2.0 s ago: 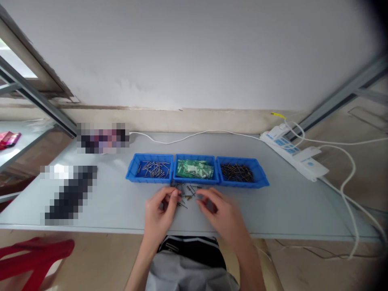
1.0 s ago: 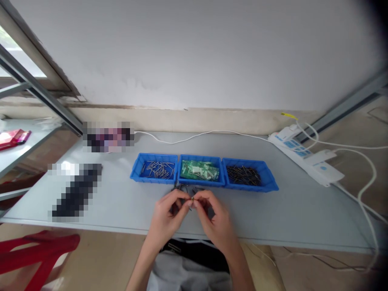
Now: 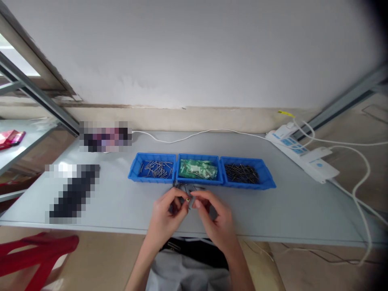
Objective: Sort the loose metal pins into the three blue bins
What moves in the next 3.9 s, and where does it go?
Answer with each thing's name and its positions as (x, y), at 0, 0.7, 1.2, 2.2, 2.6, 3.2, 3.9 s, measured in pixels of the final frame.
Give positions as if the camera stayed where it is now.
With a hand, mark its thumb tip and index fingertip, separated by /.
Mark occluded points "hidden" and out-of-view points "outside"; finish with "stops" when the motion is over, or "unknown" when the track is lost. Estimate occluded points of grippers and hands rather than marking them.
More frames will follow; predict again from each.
dark metal pin: (189, 199) (207, 191) hidden hidden hidden hidden hidden
dark metal pin: hidden hidden (196, 190) (190, 200) (189, 198) (191, 202) (192, 201)
left hand: (186, 201)/(187, 203) (185, 197)/(186, 196) (180, 192)/(181, 193) (188, 201)/(191, 200) (186, 200)/(189, 201) (188, 202)/(189, 202) (187, 203)/(189, 203)
right hand: (197, 201)/(190, 196) (213, 192)/(209, 190) (201, 193)/(198, 192) (196, 203)/(193, 205) (202, 201)/(197, 197) (197, 202)/(192, 201) (196, 204)/(191, 203)

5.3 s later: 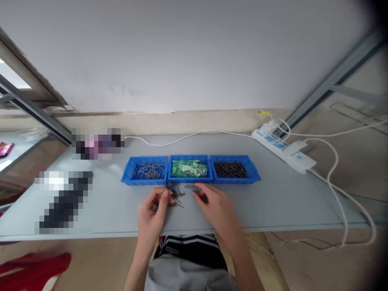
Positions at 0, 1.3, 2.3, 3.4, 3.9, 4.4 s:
dark metal pin: (190, 187) (183, 196) (184, 198) (183, 200) (222, 169) hidden
left hand: (167, 191)/(170, 197) (179, 200)/(185, 199) (180, 200)/(186, 198) (181, 200)/(184, 204) (174, 193)/(177, 191) (172, 191)/(177, 194)
right hand: (196, 189)/(193, 189) (190, 201)/(185, 196) (187, 201)/(183, 195) (186, 202)/(183, 199) (225, 173)/(225, 170) (191, 192)/(189, 194)

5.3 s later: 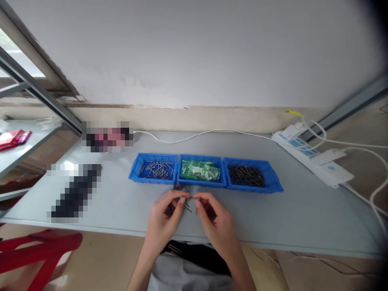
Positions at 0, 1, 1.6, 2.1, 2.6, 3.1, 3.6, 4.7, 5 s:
silver metal pin: (189, 198) (189, 199) (189, 198) (189, 200) (189, 200) (176, 189) (159, 173) hidden hidden
left hand: (183, 197)/(189, 198) (186, 200)/(194, 199) (186, 201)/(194, 198) (185, 202)/(187, 203) (186, 201)/(188, 201) (175, 194)/(171, 185) (156, 177)/(158, 174) (190, 201)/(193, 201) (189, 203)/(195, 204)

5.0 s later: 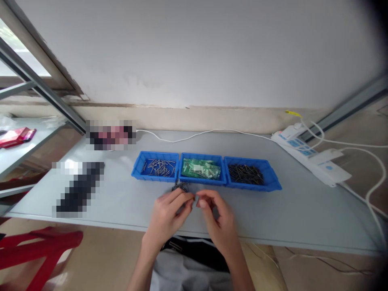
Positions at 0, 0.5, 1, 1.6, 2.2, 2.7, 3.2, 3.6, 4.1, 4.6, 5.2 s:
dark metal pin: (195, 197) (193, 194) (193, 194) (193, 195) (236, 178) hidden hidden hidden hidden hidden hidden
left hand: (190, 200)/(195, 201) (187, 195)/(193, 195) (187, 197)/(193, 197) (188, 198)/(194, 198) (181, 191)/(186, 191) (171, 187)/(176, 190) (173, 187)/(179, 191) (175, 187)/(180, 191) stops
right hand: (200, 199)/(197, 198) (199, 198)/(193, 200) (198, 198)/(193, 199) (198, 201)/(194, 198) (236, 180)/(237, 179) (195, 200)/(192, 200) (193, 194)/(189, 197) (192, 194)/(188, 197) (194, 195)/(190, 199) (191, 196)/(187, 198) (197, 190)/(195, 191)

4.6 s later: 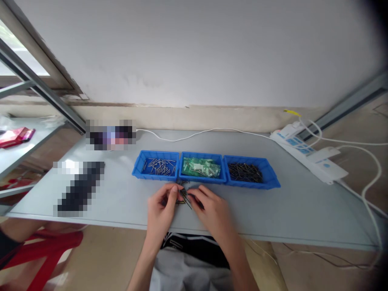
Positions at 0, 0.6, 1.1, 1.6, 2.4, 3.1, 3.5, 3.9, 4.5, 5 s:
silver metal pin: hidden (196, 189) (197, 190) (194, 191) (192, 196) (190, 195) (162, 180) (150, 169) hidden hidden
left hand: (177, 186)/(182, 189) (178, 186)/(182, 190) (178, 186)/(182, 190) (189, 195)/(195, 193) (188, 196)/(192, 197) (186, 195)/(190, 196) (164, 185)/(153, 176) (150, 174)/(152, 171) (164, 187)/(168, 186) (166, 187)/(170, 187)
right hand: (192, 195)/(187, 197) (198, 189)/(195, 190) (200, 189)/(197, 193) (200, 192)/(196, 194) (198, 196)/(194, 192) (197, 198)/(193, 196) (196, 197)/(191, 196) (193, 199)/(190, 198) (192, 200)/(190, 200) (193, 198)/(192, 204)

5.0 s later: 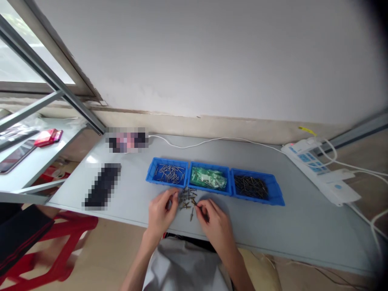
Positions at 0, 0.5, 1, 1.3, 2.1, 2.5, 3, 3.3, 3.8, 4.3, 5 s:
dark metal pin: (195, 205) (198, 200) (197, 202) (198, 201) (200, 204) (252, 184) hidden hidden hidden hidden hidden
dark metal pin: hidden hidden hidden hidden hidden hidden (195, 197) (198, 198) (203, 199) stops
left hand: (175, 194)/(179, 194) (196, 201)/(198, 203) (195, 203)/(196, 205) (195, 204)/(195, 205) (198, 205)/(199, 207) (185, 199)/(187, 208) (174, 195)/(178, 206) (181, 195)/(184, 208) (199, 203)/(206, 200) (197, 203)/(203, 201) (197, 204)/(202, 201)
right hand: (199, 206)/(198, 211) (202, 202)/(200, 203) (199, 205)/(198, 204) (203, 204)/(199, 201) (203, 206)/(201, 207) (253, 189)/(253, 185) (197, 197)/(195, 195) (201, 199)/(199, 200) (206, 203)/(203, 203) stops

